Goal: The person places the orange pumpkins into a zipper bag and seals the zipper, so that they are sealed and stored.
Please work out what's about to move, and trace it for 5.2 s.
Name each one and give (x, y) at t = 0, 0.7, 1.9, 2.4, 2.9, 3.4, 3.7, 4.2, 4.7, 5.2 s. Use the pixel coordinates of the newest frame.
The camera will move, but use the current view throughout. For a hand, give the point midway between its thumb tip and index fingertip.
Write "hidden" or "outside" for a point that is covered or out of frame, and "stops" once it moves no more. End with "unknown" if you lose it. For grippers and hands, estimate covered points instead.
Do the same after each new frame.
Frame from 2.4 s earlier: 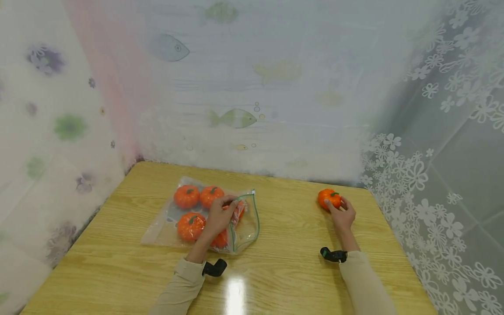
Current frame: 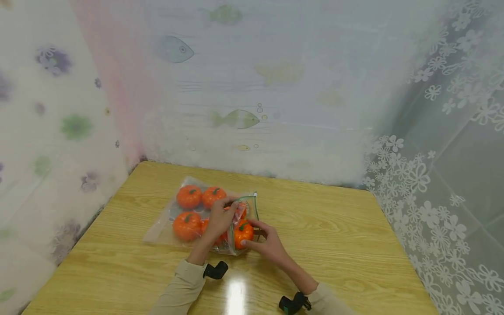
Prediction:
small orange pumpkin: (243, 234) (234, 236) (228, 234) (226, 230) (226, 230) (226, 230) (227, 220) (233, 221) (233, 220) (232, 217)
clear zipper bag with green seal: (206, 218) (205, 218) (204, 218) (206, 217) (206, 217) (205, 210) (209, 204) (219, 204) stops
left hand: (238, 201) (238, 201) (239, 203) (244, 206) (250, 251) (251, 260) (241, 247) (240, 242) (240, 237) (239, 228)
right hand: (242, 229) (235, 230) (237, 227) (257, 216) (263, 198) (256, 192) (259, 189) (266, 193) stops

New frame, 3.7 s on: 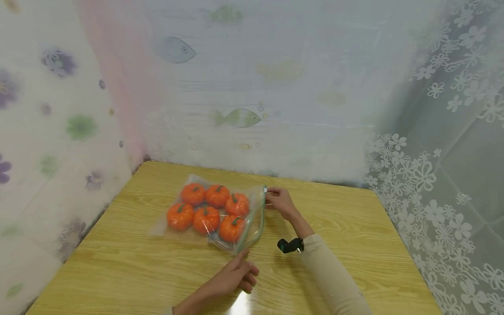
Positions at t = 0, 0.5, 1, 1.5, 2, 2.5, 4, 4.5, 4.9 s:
small orange pumpkin: (232, 228) (239, 229) (239, 228) (238, 225) (236, 223) (235, 223) (238, 220) stops
clear zipper bag with green seal: (213, 213) (223, 212) (224, 212) (224, 210) stops
left hand: (247, 255) (247, 250) (246, 244) (244, 235) (242, 231) (240, 236) (246, 240) (246, 238) (249, 235)
right hand: (262, 193) (269, 197) (270, 198) (271, 199) (270, 199) (270, 199) (273, 192) stops

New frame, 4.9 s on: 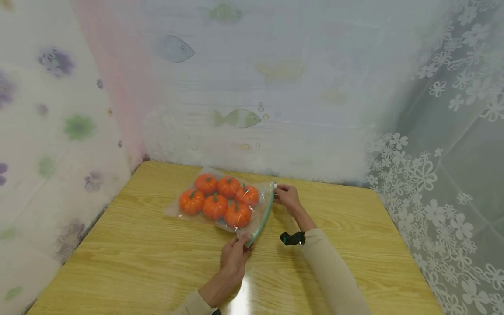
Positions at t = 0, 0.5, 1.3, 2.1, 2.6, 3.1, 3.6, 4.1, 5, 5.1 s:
small orange pumpkin: (238, 214) (241, 220) (246, 222) (248, 228) (248, 226) (247, 229) (246, 232) (244, 230) (246, 234) (246, 234)
clear zipper bag with green seal: (224, 202) (225, 207) (228, 212) (230, 214) (231, 214) (227, 215) (227, 216) (227, 214) (226, 219) (226, 219)
left hand: (248, 232) (257, 240) (265, 244) (261, 208) (252, 174) (268, 182) (265, 190) (266, 186) (261, 184) (260, 184)
right hand: (273, 187) (270, 186) (271, 185) (275, 191) (273, 191) (269, 190) (269, 192) (270, 189) (268, 202) (268, 205)

